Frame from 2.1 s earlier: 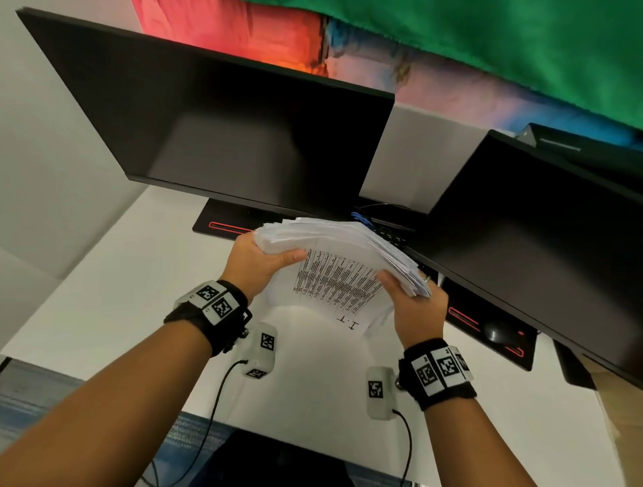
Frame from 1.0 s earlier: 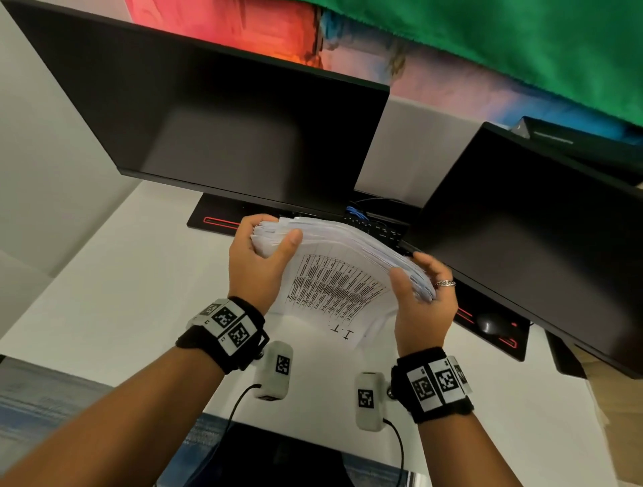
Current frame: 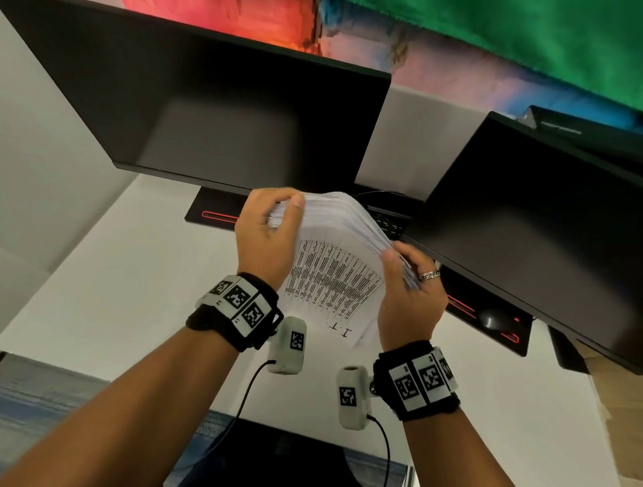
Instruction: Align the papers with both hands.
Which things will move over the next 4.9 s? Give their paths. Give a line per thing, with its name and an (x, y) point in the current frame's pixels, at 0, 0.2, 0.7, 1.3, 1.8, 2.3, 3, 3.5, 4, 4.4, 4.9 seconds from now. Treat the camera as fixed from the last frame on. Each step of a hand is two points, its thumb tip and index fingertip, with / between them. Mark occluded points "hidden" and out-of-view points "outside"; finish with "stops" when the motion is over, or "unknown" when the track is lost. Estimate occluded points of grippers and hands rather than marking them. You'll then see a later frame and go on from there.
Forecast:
stack of printed white papers: (332, 265) (331, 267) (335, 269) (334, 269) (333, 264) (330, 283) (339, 255) (338, 276) (342, 277) (341, 274) (344, 270)
left hand: (297, 197)/(299, 194) (278, 195)/(286, 196) (304, 183)/(289, 187) (313, 192)/(297, 195) (296, 189)/(296, 190) (302, 263)/(296, 237) (311, 249)/(285, 222) (298, 258)/(283, 233) (301, 237)/(279, 212) (306, 239)/(292, 228) (315, 265)/(295, 241)
right hand: (390, 252)/(394, 245) (400, 255)/(397, 245) (392, 250)/(397, 245) (399, 256)/(399, 252) (371, 277)/(407, 256) (385, 271)/(406, 255) (362, 280)/(384, 263) (377, 287)/(400, 272) (412, 278)/(423, 254) (382, 296)/(406, 276) (365, 288)/(392, 268)

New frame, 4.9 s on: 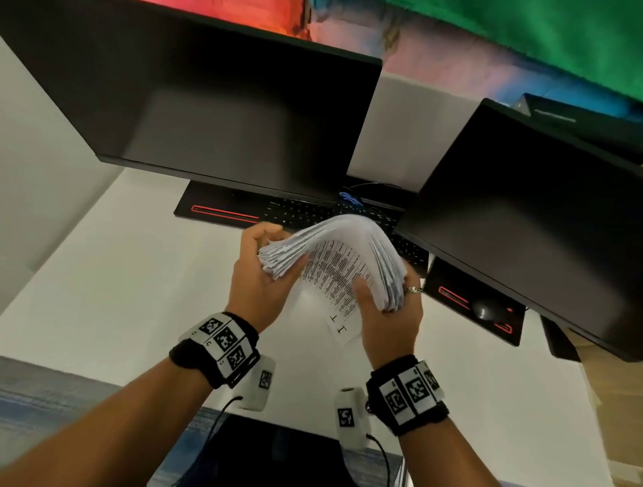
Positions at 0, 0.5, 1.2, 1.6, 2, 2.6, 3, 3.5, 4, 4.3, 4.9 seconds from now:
stack of printed white papers: (337, 263) (328, 265) (327, 261) (328, 259) (329, 258) (333, 264) (334, 261) (343, 161) (289, 232) (285, 300) (315, 272)
left hand: (307, 258)/(286, 234) (275, 203)/(280, 208) (273, 202)/(283, 202) (267, 192)/(271, 194) (297, 203)/(273, 169) (298, 237)/(283, 215) (300, 228)/(291, 218) (258, 132)/(248, 109) (227, 185)/(256, 182) (224, 282)/(223, 299) (260, 271)/(257, 257)
right hand: (358, 281)/(385, 261) (370, 268)/(411, 235) (373, 264)/(396, 246) (373, 261)/(397, 237) (374, 265)/(414, 238) (394, 248)/(400, 240) (399, 250)/(421, 234) (354, 267)/(381, 252) (343, 261)/(330, 260) (328, 310)/(332, 302) (373, 283)/(379, 269)

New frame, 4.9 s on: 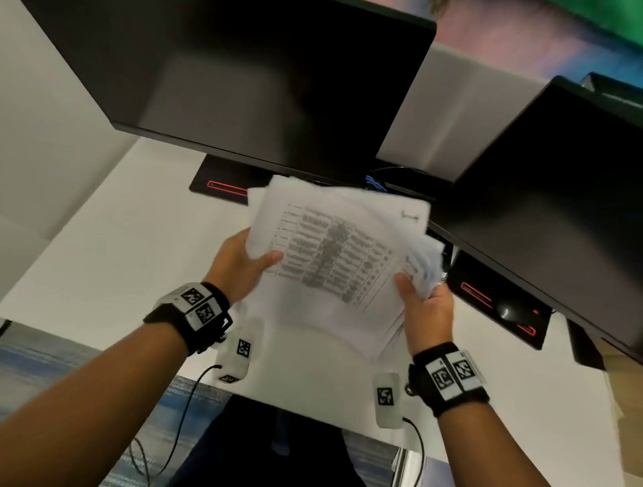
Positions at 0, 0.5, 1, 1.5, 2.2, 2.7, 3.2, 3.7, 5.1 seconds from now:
stack of printed white papers: (335, 261) (334, 264) (340, 268) (340, 274) stops
left hand: (277, 256)/(274, 241) (289, 261)/(276, 226) (294, 262)/(294, 238) (281, 247)/(273, 228) (279, 236)/(268, 223) (272, 232)/(269, 224) (271, 226)/(269, 221) (273, 220)/(277, 222) (297, 254)/(287, 240)
right hand: (397, 278)/(404, 262) (387, 292)/(407, 277) (400, 291)/(424, 271) (426, 282)/(431, 263) (422, 281)/(459, 264) (428, 281)/(454, 266) (447, 280)/(457, 268) (445, 280)/(453, 266) (410, 279)/(424, 279)

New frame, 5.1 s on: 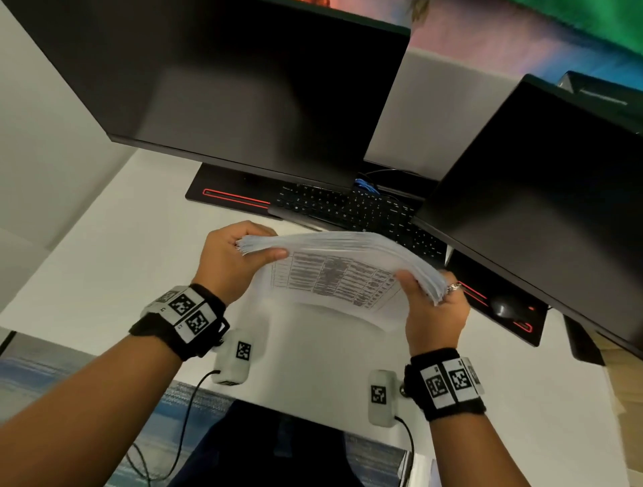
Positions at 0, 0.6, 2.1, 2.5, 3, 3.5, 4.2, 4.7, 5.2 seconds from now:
stack of printed white papers: (335, 274) (335, 281) (342, 281) (338, 284) (337, 287) (335, 292) (335, 291) (336, 284) (351, 257)
left hand: (288, 255)/(277, 242) (268, 242)/(271, 235) (292, 267)/(285, 260) (296, 293)/(271, 246) (256, 246)/(271, 237) (254, 241)/(272, 235) (286, 280)/(277, 270) (292, 292)/(276, 259) (345, 251)/(332, 221)
right hand: (399, 277)/(413, 276) (412, 284)/(422, 280) (408, 286)/(422, 283) (385, 305)/(422, 277) (434, 292)/(432, 281) (448, 294)/(436, 277) (396, 301)/(410, 298) (388, 302)/(412, 277) (381, 240)/(377, 231)

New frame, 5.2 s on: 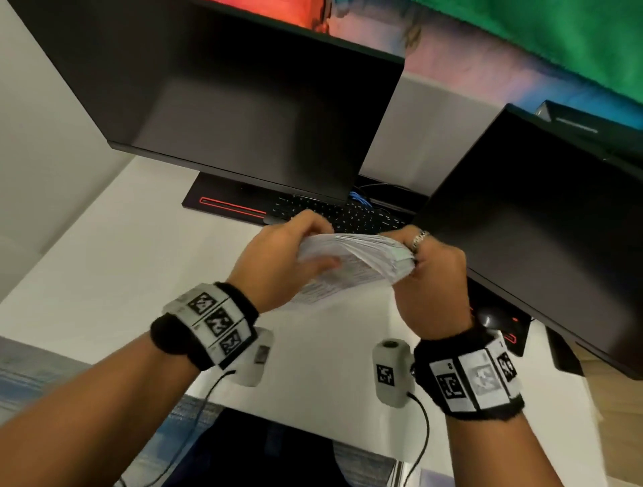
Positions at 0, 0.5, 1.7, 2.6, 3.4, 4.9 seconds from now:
stack of printed white papers: (347, 266) (347, 261) (338, 281) (337, 282) (338, 284) (337, 287)
left hand: (341, 261)/(329, 231) (309, 237)/(304, 219) (284, 220)/(291, 207) (295, 210)/(303, 209) (294, 210)/(301, 200) (315, 260)/(302, 250)
right hand: (376, 250)/(372, 242) (389, 256)/(401, 248) (418, 266)/(421, 254) (418, 265)/(422, 254) (421, 265)/(420, 258) (380, 290)/(400, 275)

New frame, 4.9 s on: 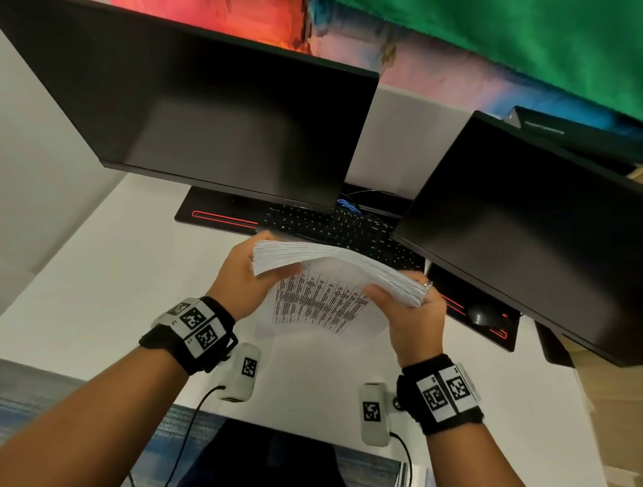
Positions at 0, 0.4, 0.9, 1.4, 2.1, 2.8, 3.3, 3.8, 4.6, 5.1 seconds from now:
stack of printed white papers: (327, 289) (310, 275) (311, 299) (328, 280) (322, 290) (322, 289) (321, 286) (322, 290) (316, 253) (339, 216)
left hand: (304, 264)/(291, 255) (319, 241)/(310, 238) (258, 263)/(238, 229) (280, 275)/(271, 262) (258, 258)/(264, 245) (247, 246)/(264, 235) (269, 273)/(254, 236) (280, 280)/(271, 269) (307, 204)/(301, 173) (273, 250)/(283, 245)
right hand: (368, 290)/(387, 275) (334, 260)/(347, 227) (376, 283)/(379, 265) (371, 297)/(382, 283) (396, 287)/(403, 277) (416, 283)/(412, 269) (376, 301)/(419, 265) (377, 296)/(388, 287) (339, 234)/(346, 233) (369, 238)/(378, 227)

